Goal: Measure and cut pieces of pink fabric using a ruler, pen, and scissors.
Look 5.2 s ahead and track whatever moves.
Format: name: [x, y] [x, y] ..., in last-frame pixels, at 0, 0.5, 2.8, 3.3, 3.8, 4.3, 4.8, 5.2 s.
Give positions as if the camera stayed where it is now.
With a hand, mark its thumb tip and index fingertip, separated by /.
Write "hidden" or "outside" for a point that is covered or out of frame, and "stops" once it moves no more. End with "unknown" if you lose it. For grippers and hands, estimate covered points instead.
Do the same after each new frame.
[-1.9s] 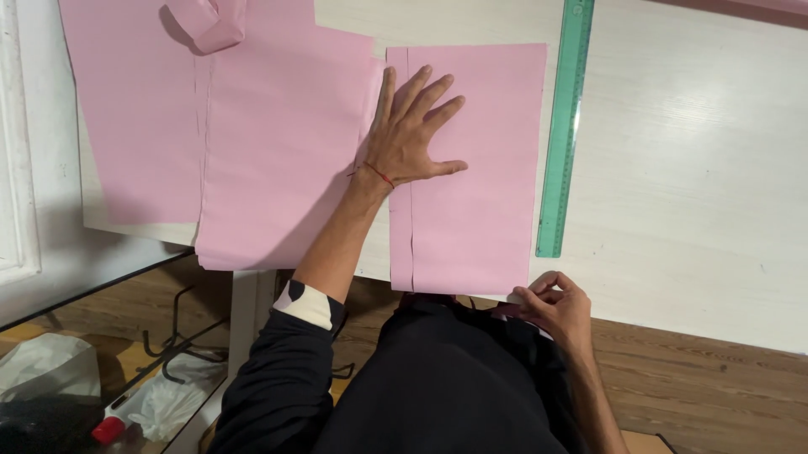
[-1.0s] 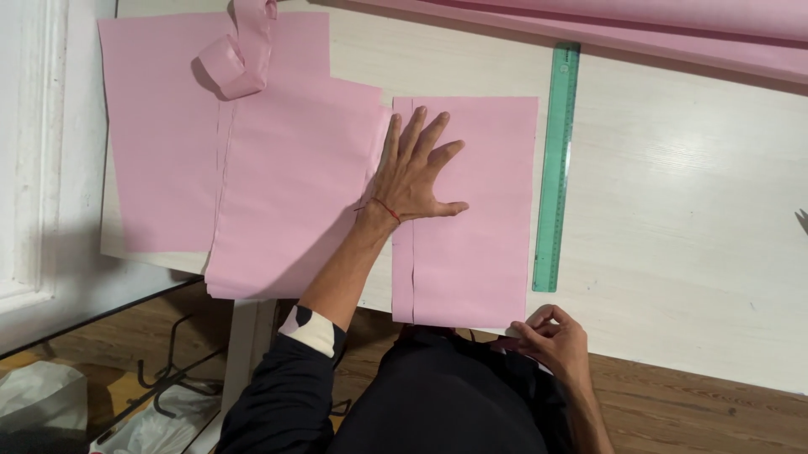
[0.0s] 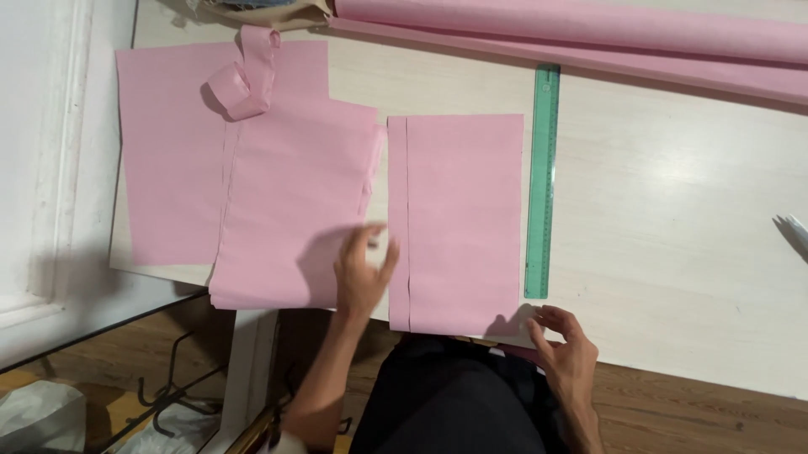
layered pink fabric rectangles: [456, 224] [463, 244] outside outside outside outside outside outside
left hand: [399, 241]/[385, 226] [435, 292]/[414, 261] outside outside outside [691, 11]/outside outside outside
right hand: [530, 323]/[544, 311] [514, 308]/[519, 298] outside outside outside outside outside [620, 21]/outside

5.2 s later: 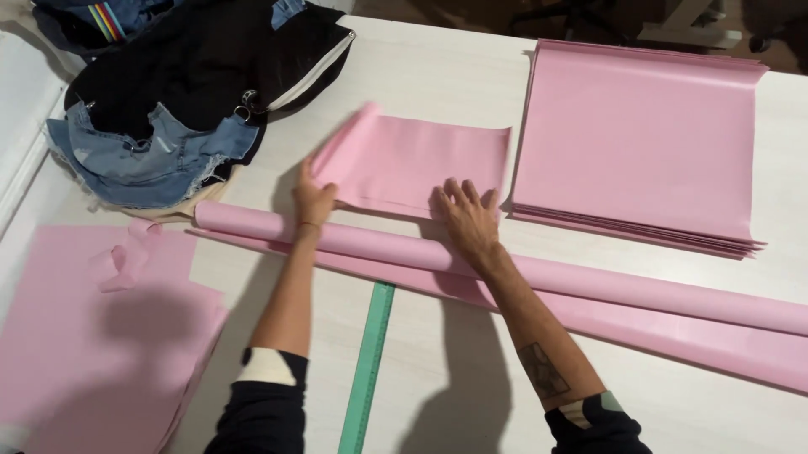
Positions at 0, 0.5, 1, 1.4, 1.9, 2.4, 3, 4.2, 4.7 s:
layered pink fabric rectangles: [417, 164] [381, 187] stops
pink fabric rectangle: [133, 372] [133, 372] [133, 372] [82, 449] [161, 433] [386, 418] [483, 422] outside outside
pink fabric rectangle: hidden hidden hidden hidden [113, 408] [196, 411] [168, 414] [125, 370] [93, 384]
pink fabric rectangle: hidden hidden hidden hidden hidden [257, 346] [257, 346] [216, 424] [212, 423]
left hand: [334, 185]/[317, 151] [301, 247]/[271, 217] outside/[179, 436] outside/[201, 447] outside outside outside outside/[86, 453] [95, 453]/[70, 453]
right hand: [448, 220]/[437, 187] [442, 233]/[450, 195] [363, 348]/[363, 331] [250, 407]/[260, 393] [277, 370]/[294, 368] [437, 407]/[446, 395] [535, 446]/[561, 435] outside outside

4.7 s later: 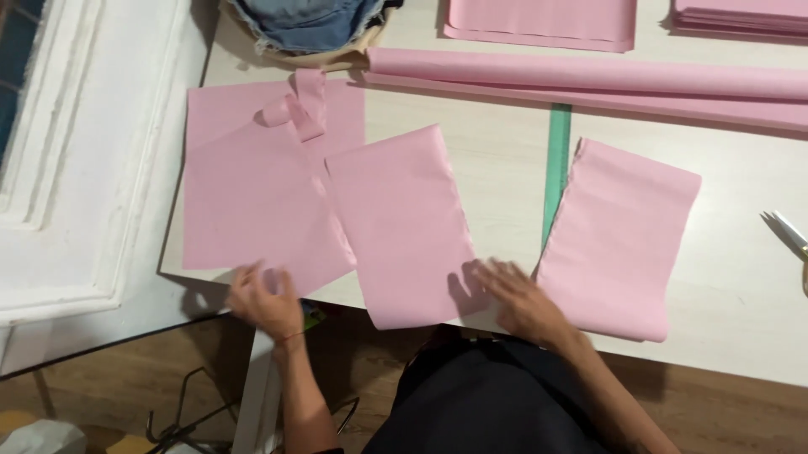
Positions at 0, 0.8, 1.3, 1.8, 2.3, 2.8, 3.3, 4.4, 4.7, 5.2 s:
pink fabric rectangle: [619, 240] [629, 247] [604, 313] [654, 235] [669, 217] [670, 228] stops
pink fabric rectangle: [404, 227] [408, 222] [408, 222] [408, 222] [408, 222] [408, 222] [410, 227] [542, 237] [624, 244] [627, 243]
left hand: [288, 268]/[269, 265] [559, 318]/[540, 287] [512, 278]/[499, 247] [623, 161]/[637, 129] [679, 194]/[679, 146] [654, 185]/[657, 144] [457, 297]/[437, 275] [609, 312]/[611, 296] [630, 350]/[638, 339] [585, 333]/[588, 285]
right hand: [504, 304]/[482, 269] [627, 322]/[643, 319] [660, 312]/[673, 289] [632, 335]/[654, 305] [640, 348]/[651, 316] [629, 354]/[636, 323] [643, 303]/[655, 242] [646, 297]/[604, 271] [635, 313]/[629, 288] [683, 305]/[687, 281]

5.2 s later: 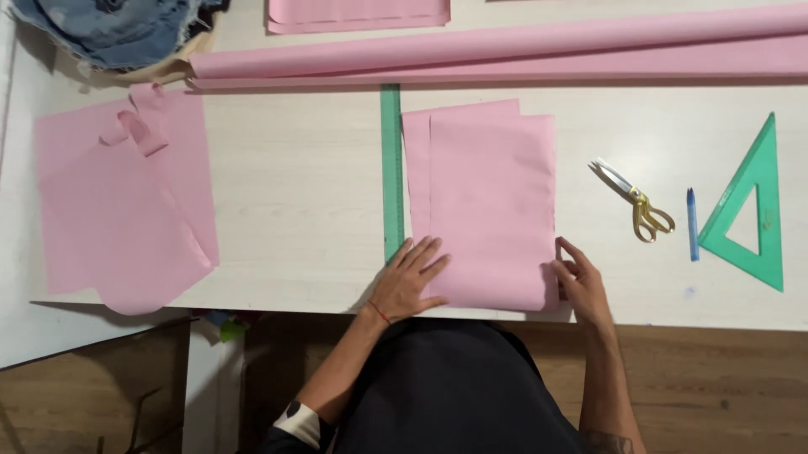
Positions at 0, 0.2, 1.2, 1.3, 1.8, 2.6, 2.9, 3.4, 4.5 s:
pink fabric rectangle: [418, 177] [418, 177] [411, 201] [413, 205] [423, 205] [426, 197] stops
pink fabric rectangle: [492, 211] [491, 207] [482, 201] [486, 203] [529, 215] [537, 217] [538, 216] [538, 208] [543, 196]
green straight ruler: [393, 177] [393, 177] [393, 177] [393, 177] [366, 170] [372, 152] stops
left hand: [449, 305]/[449, 257] [446, 299]/[445, 251] [430, 279]/[420, 235] [429, 280]/[418, 235] [393, 284]/[383, 239] [490, 195]/[483, 144] [488, 192]/[480, 139] [488, 189]/[481, 134] [490, 173]/[484, 124]
right hand: [552, 265]/[562, 241] [577, 264]/[565, 249] [537, 276]/[549, 250] [543, 278]/[556, 251] [581, 293]/[596, 268] [494, 300]/[513, 257] [493, 296]/[513, 255] [493, 292]/[514, 249] [498, 282]/[518, 240]

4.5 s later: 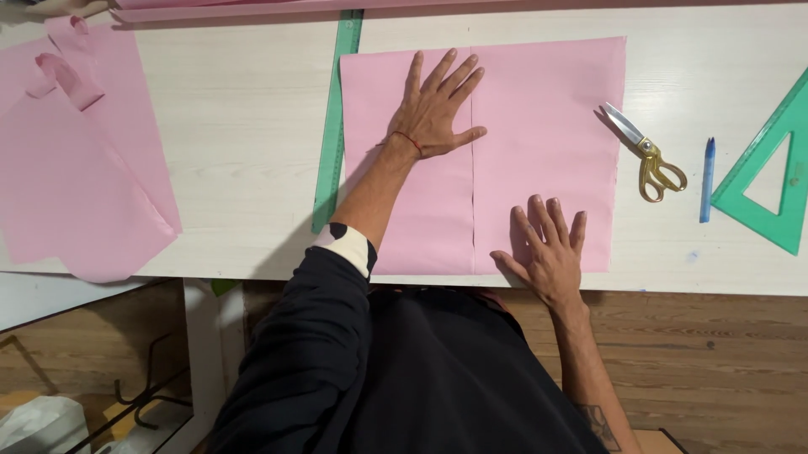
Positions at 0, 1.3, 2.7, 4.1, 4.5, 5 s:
left hand: [485, 132]/[478, 70] [486, 130]/[480, 65] [472, 266]/[473, 229] [475, 264]/[476, 232] [475, 262]/[479, 232] [471, 256]/[470, 218]
right hand: [493, 257]/[516, 209] [487, 274]/[498, 230] [487, 283]/[502, 230] [494, 264]/[502, 227] [488, 268]/[503, 226] [484, 271]/[499, 229]

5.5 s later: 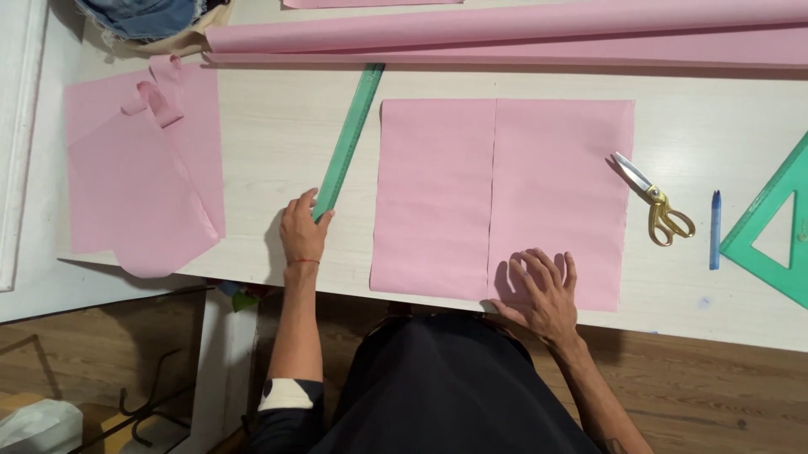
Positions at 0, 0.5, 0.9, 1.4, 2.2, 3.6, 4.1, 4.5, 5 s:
green straight ruler: [343, 154] [324, 177] [443, 230] [479, 241] stops
blue pen: [715, 230] [715, 230] [715, 230] [715, 230] [709, 227] [641, 242] [635, 243] [642, 240] [621, 273]
left hand: [332, 215]/[313, 191] [338, 239]/[341, 229] [508, 281]/[505, 269] [455, 286]/[445, 243] [450, 280]/[442, 243] [450, 276]/[439, 244] stops
right hand: [491, 305]/[511, 262] [502, 302]/[521, 272] [554, 270]/[551, 253] [568, 245]/[563, 234] [676, 242]/[692, 237] [607, 238]/[613, 235] [594, 243]/[607, 242] [601, 237]/[612, 239] [579, 265]/[577, 249]

